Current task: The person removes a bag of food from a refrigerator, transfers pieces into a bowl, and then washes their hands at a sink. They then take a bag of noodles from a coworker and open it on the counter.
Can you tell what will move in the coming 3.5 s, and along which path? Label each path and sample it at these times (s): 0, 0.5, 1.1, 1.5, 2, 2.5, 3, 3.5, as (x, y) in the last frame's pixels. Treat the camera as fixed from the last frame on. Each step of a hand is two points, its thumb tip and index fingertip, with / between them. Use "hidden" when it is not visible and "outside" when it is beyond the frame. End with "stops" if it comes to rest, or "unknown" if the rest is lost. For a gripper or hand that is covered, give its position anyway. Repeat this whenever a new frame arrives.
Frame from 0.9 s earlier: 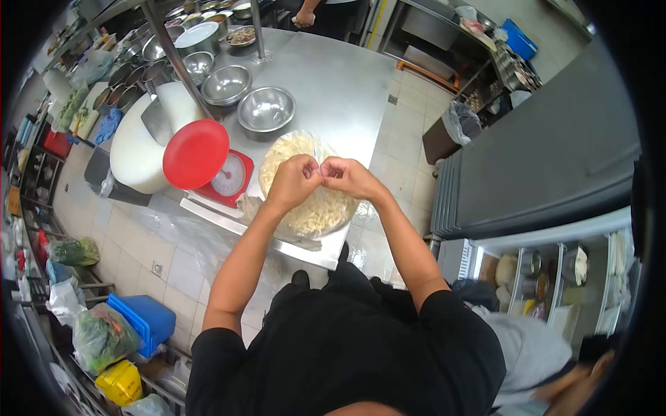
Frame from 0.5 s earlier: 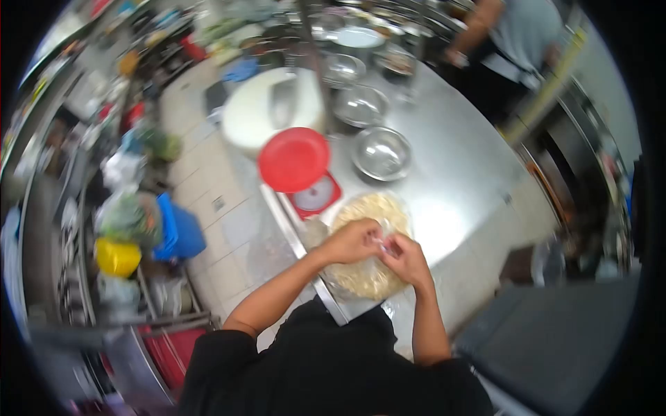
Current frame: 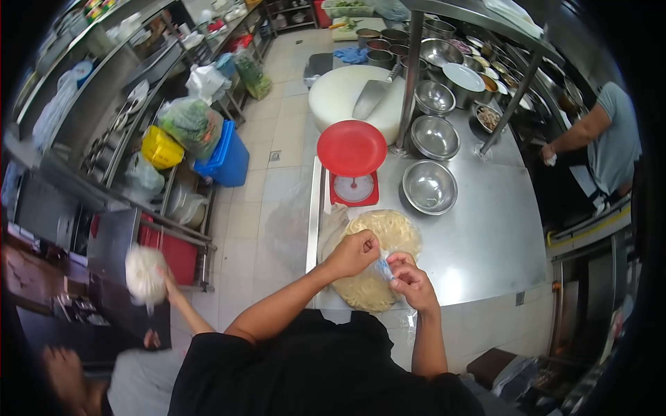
clear plastic bag of noodles: (379, 258) (366, 276) (385, 284) (403, 314) (393, 314) (382, 302) (377, 310) (381, 296)
empty steel mixing bowl: (430, 187) (430, 187) (430, 187) (430, 187) (430, 187) (442, 175) (358, 152) (392, 245)
left hand: (379, 249)/(375, 247) (386, 278)/(379, 271) (358, 305)/(351, 283) (374, 336)/(366, 340) (361, 361)/(350, 366) (358, 361)/(348, 365) (360, 361)/(355, 359) (390, 353)/(381, 362)
right hand: (392, 283)/(394, 280) (417, 278)/(424, 279) (422, 256)/(417, 246) (414, 294)/(400, 294) (431, 238)/(422, 223) (443, 199)/(444, 195) (373, 165)/(371, 157) (365, 292)/(362, 287)

